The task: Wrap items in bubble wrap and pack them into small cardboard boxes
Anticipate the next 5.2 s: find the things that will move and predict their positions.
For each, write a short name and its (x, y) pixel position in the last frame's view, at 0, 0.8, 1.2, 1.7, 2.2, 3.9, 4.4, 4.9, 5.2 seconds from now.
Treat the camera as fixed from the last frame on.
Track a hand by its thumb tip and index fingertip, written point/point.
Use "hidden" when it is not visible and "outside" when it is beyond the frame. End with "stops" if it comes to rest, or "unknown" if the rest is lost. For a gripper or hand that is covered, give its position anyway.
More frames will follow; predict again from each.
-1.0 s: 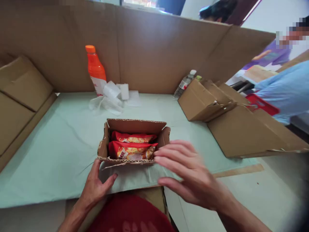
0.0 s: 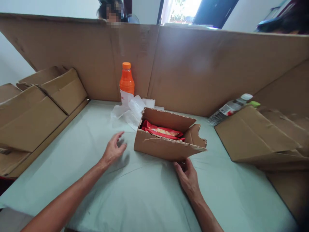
small cardboard box with red snack packets: (167, 137) (166, 136) (166, 136) (166, 136) (166, 136) (156, 142) (147, 123) stops
bubble wrap sheet: (122, 115) (111, 123) (79, 155) (61, 175) (65, 173) (135, 190) (135, 190) (132, 195) (130, 215)
left hand: (125, 144)/(124, 132) (93, 118)/(91, 119) (58, 147)/(59, 146) (46, 184)/(53, 182) (38, 180)/(43, 177) (132, 160)/(126, 153) (114, 143)/(111, 131) (120, 156)/(125, 145) (113, 181)/(127, 170)
right hand: (174, 161)/(177, 158) (174, 161)/(176, 156) (184, 180)/(182, 172) (94, 165)/(82, 154) (100, 160)/(97, 156) (169, 164)/(172, 160) (165, 158)/(164, 148) (142, 231)/(137, 230) outside

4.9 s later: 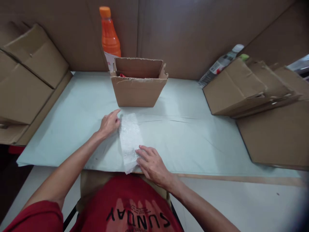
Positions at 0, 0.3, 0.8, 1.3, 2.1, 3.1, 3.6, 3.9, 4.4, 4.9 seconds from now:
small cardboard box with red snack packets: (139, 84) (139, 84) (139, 84) (139, 84) (139, 84) (139, 84) (141, 82) (131, 107) (127, 122) (126, 119)
bubble wrap sheet: (130, 142) (129, 150) (129, 143) (128, 138) (128, 153) (138, 150) (173, 117) (163, 75) (126, 130) (131, 131)
left hand: (117, 120)/(121, 111) (114, 135)/(125, 127) (122, 155)/(123, 145) (122, 158)/(124, 144) (123, 154)/(127, 144) (135, 151)/(132, 136) (125, 83)/(131, 76) (109, 120)/(118, 120) (101, 139)/(110, 138) (94, 140)/(75, 123)
right hand: (140, 162)/(137, 163) (135, 167)/(132, 168) (144, 155)/(141, 152) (133, 157)/(127, 155) (135, 155)/(131, 151) (136, 153)/(134, 148) (169, 120)/(168, 119) (161, 84)/(161, 83) (137, 130)/(137, 132) (155, 120)/(151, 118)

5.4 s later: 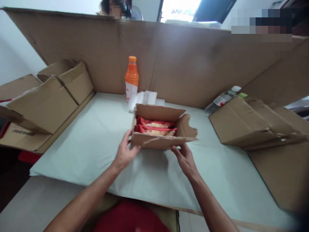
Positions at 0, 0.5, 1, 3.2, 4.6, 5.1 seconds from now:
small cardboard box with red snack packets: (158, 130) (103, 115) (95, 92) (92, 92) stops
small cardboard box with white carton: (234, 122) (234, 122) (234, 122) hidden (147, 127) (148, 130)
left hand: (138, 144)/(132, 129) (106, 146)/(93, 133) (99, 111)/(95, 106) (145, 179)/(151, 170) (135, 137)/(130, 128) (132, 137)/(126, 130)
right hand: (170, 145)/(171, 143) (116, 124)/(121, 111) (100, 112)/(106, 103) unknown

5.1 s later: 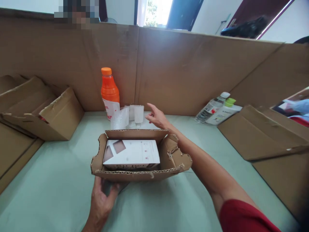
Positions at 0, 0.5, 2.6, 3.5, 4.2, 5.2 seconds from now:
small cardboard box with white carton: (138, 157) (130, 158) (130, 146) stops
bubble wrap sheet: (138, 114) (183, 147) (213, 188) stops
bubble wrap sheet: hidden hidden (187, 173) (177, 168) outside outside
left hand: (116, 180)/(106, 166) (114, 180)/(105, 168) (109, 222)/(111, 205) (109, 227)/(110, 210) outside/(139, 220) outside
right hand: (146, 118)/(145, 107) (188, 154)/(187, 147) unknown

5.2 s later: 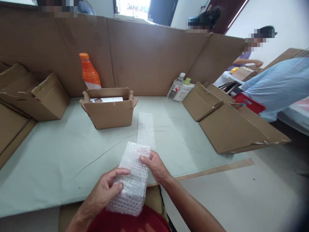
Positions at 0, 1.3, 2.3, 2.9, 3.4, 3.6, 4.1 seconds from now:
bubble wrap sheet: (146, 128) (146, 128) (149, 118) (148, 118) (150, 129) (150, 130) (149, 140)
bubble wrap sheet: (130, 179) (147, 138) (147, 136) (146, 136) (146, 147) (147, 148) (146, 158)
left hand: (123, 183)/(126, 174) (141, 149)/(140, 144) (140, 142)/(140, 138) (138, 143)/(139, 137) (137, 155)/(141, 146) (138, 150)/(142, 145) (139, 160)/(144, 152)
right hand: (142, 157)/(136, 155) (157, 154)/(154, 137) (153, 142)/(152, 133) (150, 150)/(148, 144) (151, 153)/(146, 151) (154, 155)/(150, 152) (151, 160)/(146, 155)

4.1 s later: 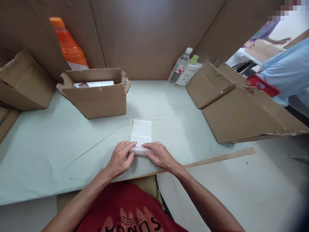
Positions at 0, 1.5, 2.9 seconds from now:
small cardboard box with white carton: (97, 94) (97, 94) (105, 95)
bubble wrap sheet: (142, 131) (118, 144) (127, 76)
bubble wrap sheet: (141, 148) (119, 144) (124, 75)
left hand: (133, 151)/(138, 143) (119, 149)/(111, 133) (94, 115)/(80, 104)
right hand: (145, 151)/(141, 145) (121, 154)/(122, 147) (124, 70)/(127, 70)

